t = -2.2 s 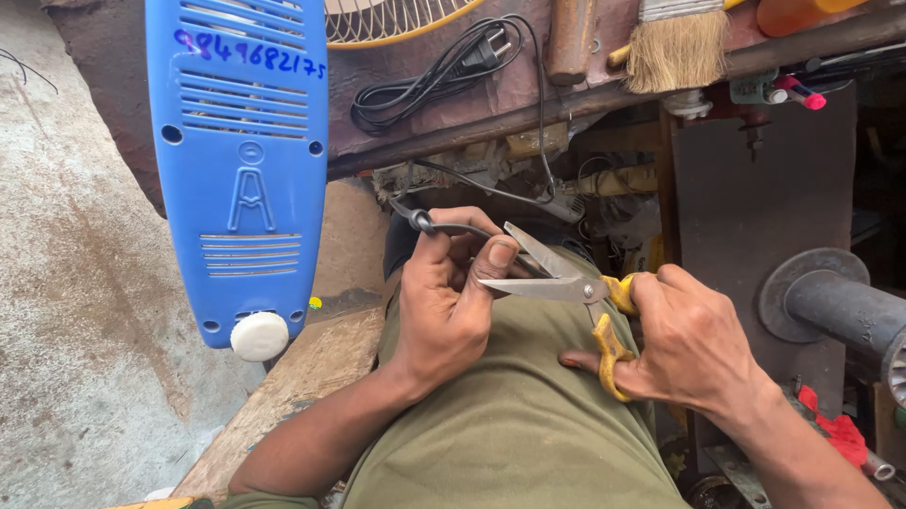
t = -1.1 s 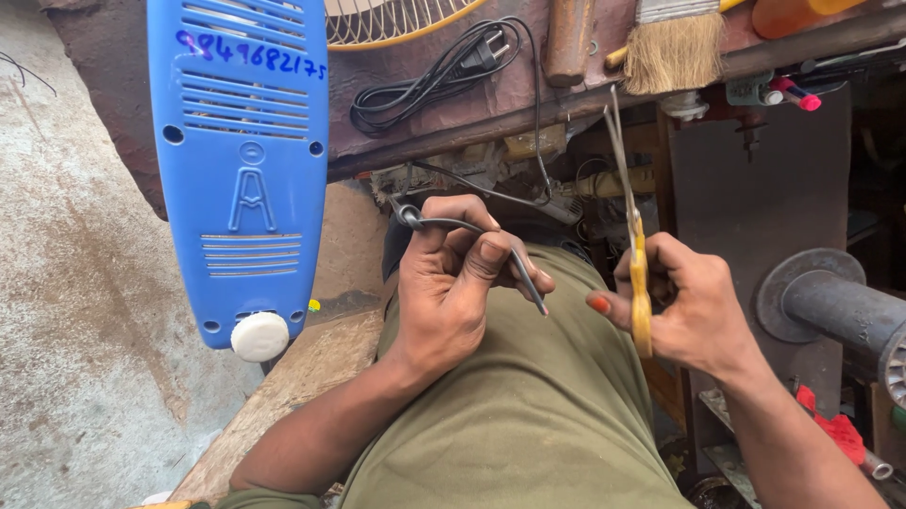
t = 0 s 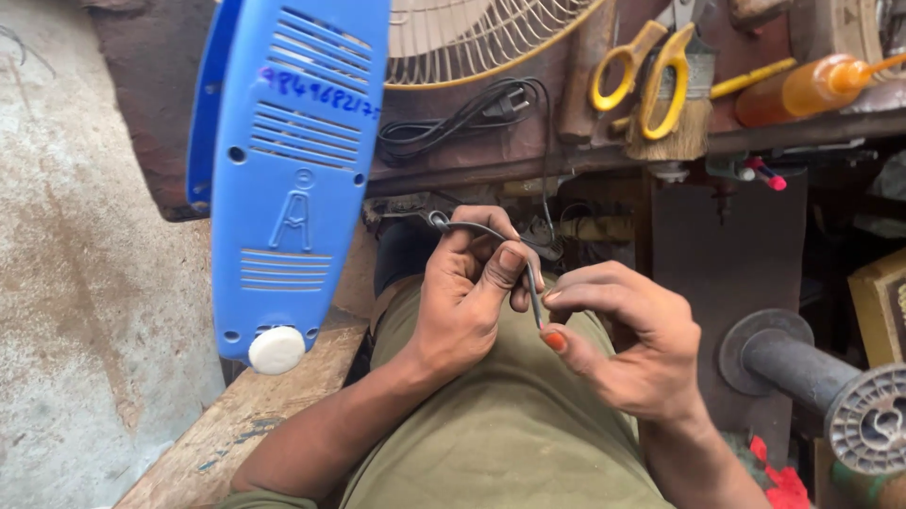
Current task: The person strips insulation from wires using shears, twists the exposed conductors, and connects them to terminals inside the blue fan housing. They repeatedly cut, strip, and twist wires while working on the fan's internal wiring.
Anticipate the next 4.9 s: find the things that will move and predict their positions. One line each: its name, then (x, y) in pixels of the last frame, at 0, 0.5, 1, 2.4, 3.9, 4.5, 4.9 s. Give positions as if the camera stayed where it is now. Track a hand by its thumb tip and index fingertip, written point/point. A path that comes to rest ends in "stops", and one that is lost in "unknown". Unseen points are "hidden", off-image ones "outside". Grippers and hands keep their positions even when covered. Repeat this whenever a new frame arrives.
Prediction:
black power cord with plug: (470, 225) (482, 233) (454, 241) (508, 219) (489, 229) (472, 269) (462, 267)
left hand: (516, 247)/(513, 237) (552, 296)/(547, 257) (530, 297)/(518, 259) (506, 302)/(501, 288) (506, 301)/(506, 287) (490, 306)/(485, 290) (475, 294)/(483, 289)
right hand: (549, 333)/(558, 299) (569, 319)/(564, 304) (541, 312)/(539, 302) (516, 304)/(527, 295) (522, 304)/(523, 302) (499, 303)/(507, 299) (501, 305)/(510, 298)

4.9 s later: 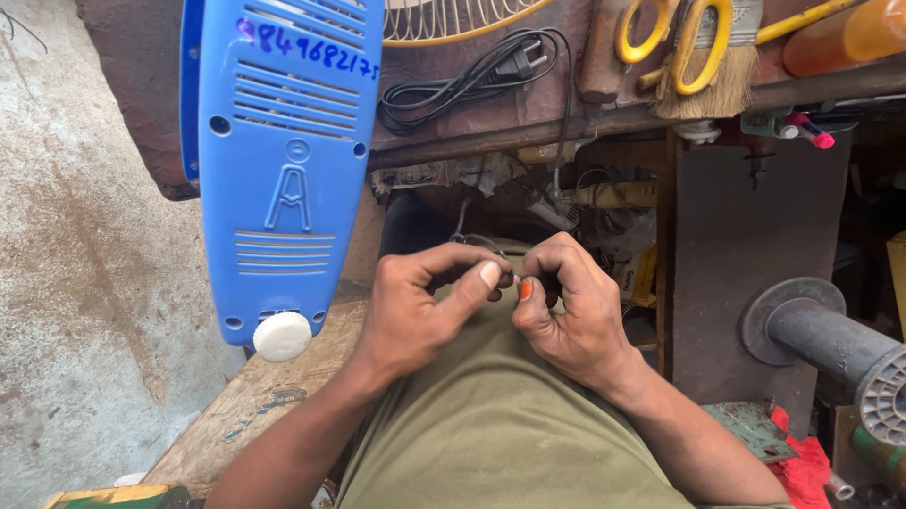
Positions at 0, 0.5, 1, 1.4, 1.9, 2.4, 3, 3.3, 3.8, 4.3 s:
black power cord with plug: (481, 240) (514, 220) (536, 196) (526, 208) (517, 222) (531, 214) (533, 233) (513, 241) (538, 262) (483, 240)
left hand: (496, 270)/(503, 264) (518, 288)/(517, 260) (536, 277)/(535, 255) (536, 280)/(532, 260) (530, 277)/(538, 276) (554, 268)/(545, 258) (554, 275)/(551, 268) (555, 276)/(552, 268) (529, 289)/(533, 282) (523, 299)/(524, 287)
right hand: (522, 280)/(532, 273) (527, 278)/(538, 267) (546, 276)/(552, 269) (548, 276)/(554, 268) (549, 287)/(557, 279) (565, 274)/(555, 259) (568, 279)/(555, 274) (567, 275)/(557, 276) (556, 289)/(546, 289) (551, 300)/(545, 289)

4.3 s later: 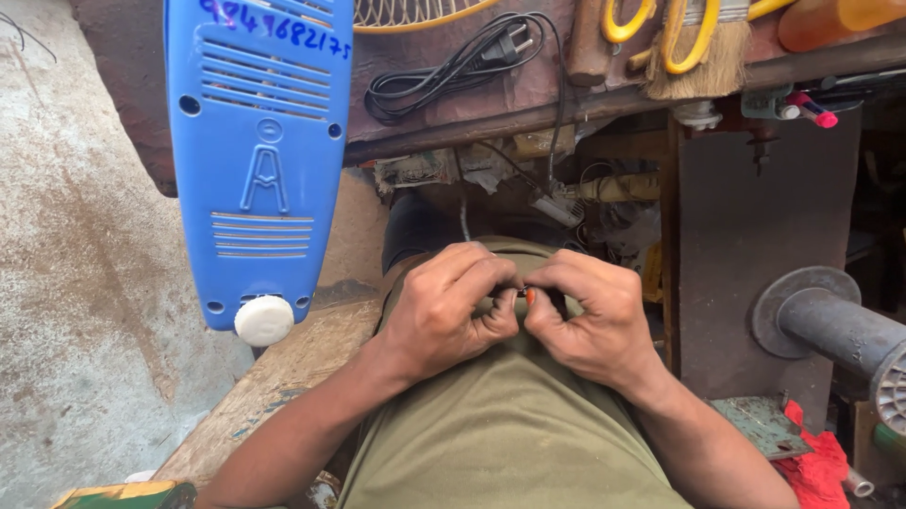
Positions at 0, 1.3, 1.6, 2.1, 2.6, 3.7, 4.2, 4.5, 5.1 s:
yellow-handled scissors: (667, 20) (667, 20) (667, 20) (667, 20) (667, 20) (667, 20) outside (740, 19) (633, 308)
black power cord with plug: (467, 233) (520, 266) (503, 281) (472, 266) (513, 305) (455, 238) (478, 231) (453, 226) (490, 213)
left hand: (509, 291)/(508, 278) (516, 324)/(505, 304) (513, 326)/(506, 298) (502, 319)/(498, 298) (493, 303)/(501, 287) (488, 264)/(501, 244) (521, 267)/(539, 243) (498, 254)/(519, 236) (553, 254)/(559, 234)
right hand: (538, 292)/(531, 281) (526, 308)/(514, 309) (533, 307)/(518, 315) (537, 305)/(522, 308) (533, 320)/(526, 302) (536, 297)/(521, 297) outside (720, 76)/(730, 60) (611, 381)/(685, 313)

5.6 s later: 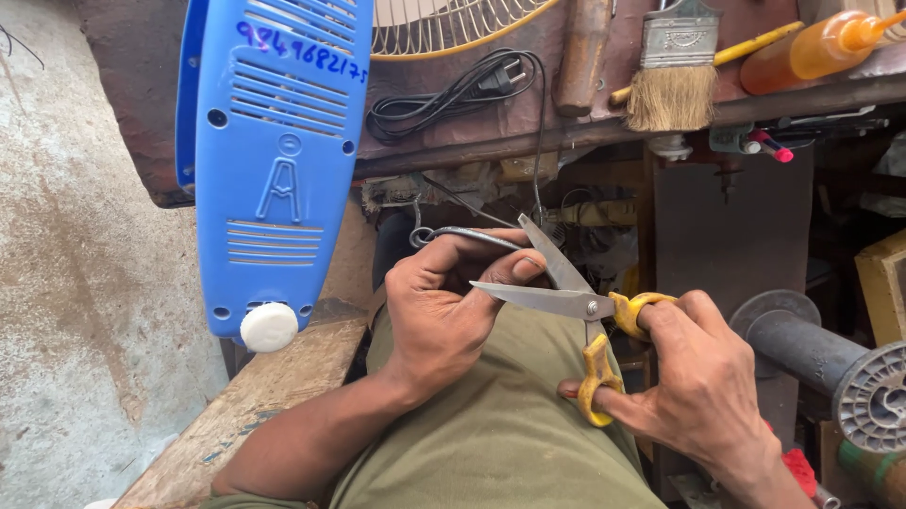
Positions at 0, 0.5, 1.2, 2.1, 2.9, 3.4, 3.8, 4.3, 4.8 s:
black power cord with plug: (453, 230) (450, 232) (454, 234) (471, 247) (465, 238) (462, 252) (459, 254) (464, 267) (467, 298)
left hand: (528, 261)/(524, 235) (522, 259)/(519, 241) (508, 259)/(517, 246) (532, 278)/(538, 260) (516, 270)/(525, 248) (520, 273)/(521, 264) (521, 270)/(522, 264) (509, 276)/(516, 264) (509, 276)/(521, 266)
right hand: (571, 385)/(638, 316) (561, 372)/(627, 308) (551, 382)/(616, 338) (546, 403)/(594, 321) (545, 402)/(605, 338) (547, 399)/(601, 322) (550, 403)/(608, 339) (541, 396)/(596, 315) (538, 393)/(601, 311)

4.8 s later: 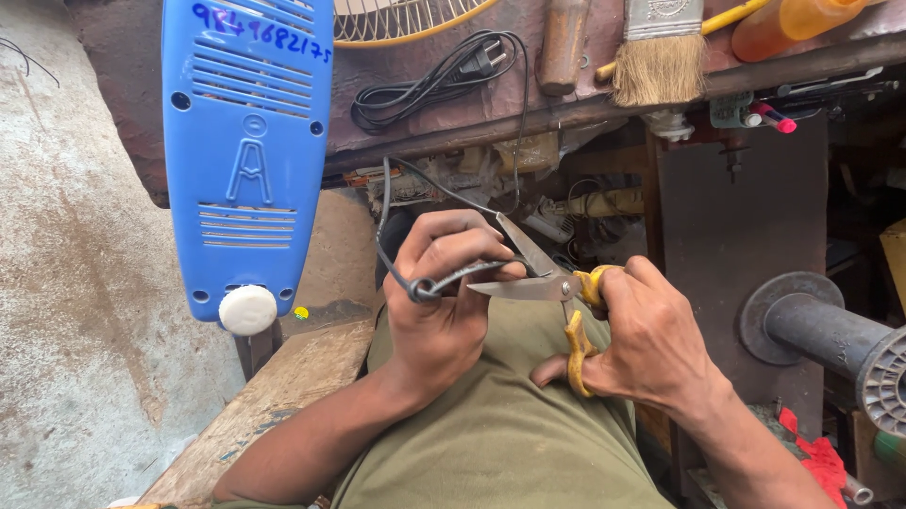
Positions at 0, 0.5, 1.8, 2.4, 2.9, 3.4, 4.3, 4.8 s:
yellow-handled scissors: (568, 288) (569, 293) outside outside stops
black power cord with plug: (450, 279) (458, 288) (412, 244) (435, 228) (436, 241) (431, 236) (435, 230) (492, 243)
left hand: (493, 256)/(501, 244) (492, 266)/(517, 248) (462, 261)/(467, 248) (483, 255)/(491, 253) (507, 273)/(502, 256) (495, 271)/(497, 264) (496, 257)/(500, 257) (495, 291)/(484, 249)
right hand: (532, 376)/(594, 292) (536, 387)/(597, 299) outside (510, 331)/(510, 310) (522, 313)/(526, 294) (514, 317)/(510, 297) (518, 289)/(513, 268) (506, 273)/(504, 266)

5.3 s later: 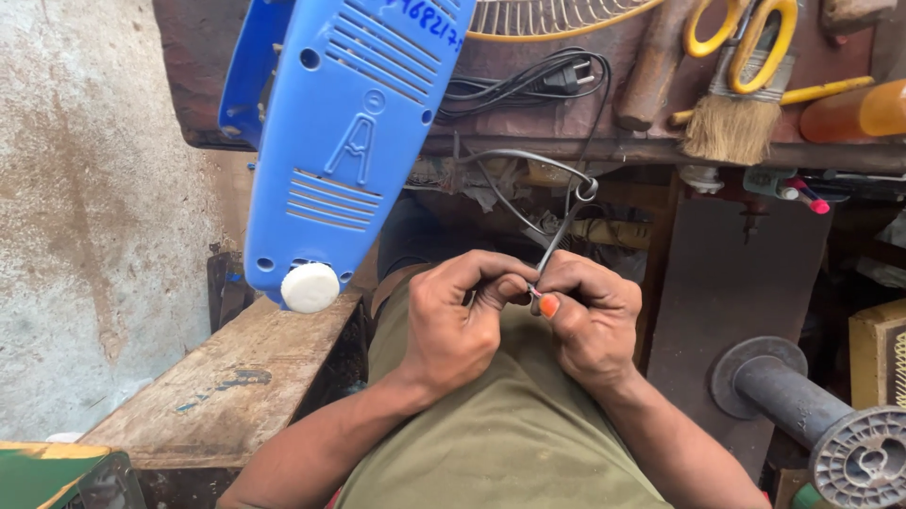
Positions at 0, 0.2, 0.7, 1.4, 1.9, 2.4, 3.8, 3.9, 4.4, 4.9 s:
black power cord with plug: (566, 223) (563, 219) (578, 218) (551, 234) (561, 231) (572, 219) (589, 223) (592, 222) (557, 244) (616, 197)
left hand: (514, 276)/(523, 273) (507, 267)/(516, 259) (518, 281)/(525, 263) (486, 259)/(484, 255) (512, 289)/(512, 272) (535, 274)/(525, 273) (542, 241)/(551, 224) (541, 234)/(549, 220) (514, 203)/(528, 188) (569, 267)/(570, 243)
right hand: (542, 299)/(537, 304) (537, 292)/(532, 289) (520, 287)/(524, 288) (518, 305)/(523, 290) (517, 292)/(496, 287) (536, 294)/(530, 299) (535, 268)/(526, 253) (539, 268)/(530, 253) (573, 263)/(552, 267) (609, 237)/(592, 235)

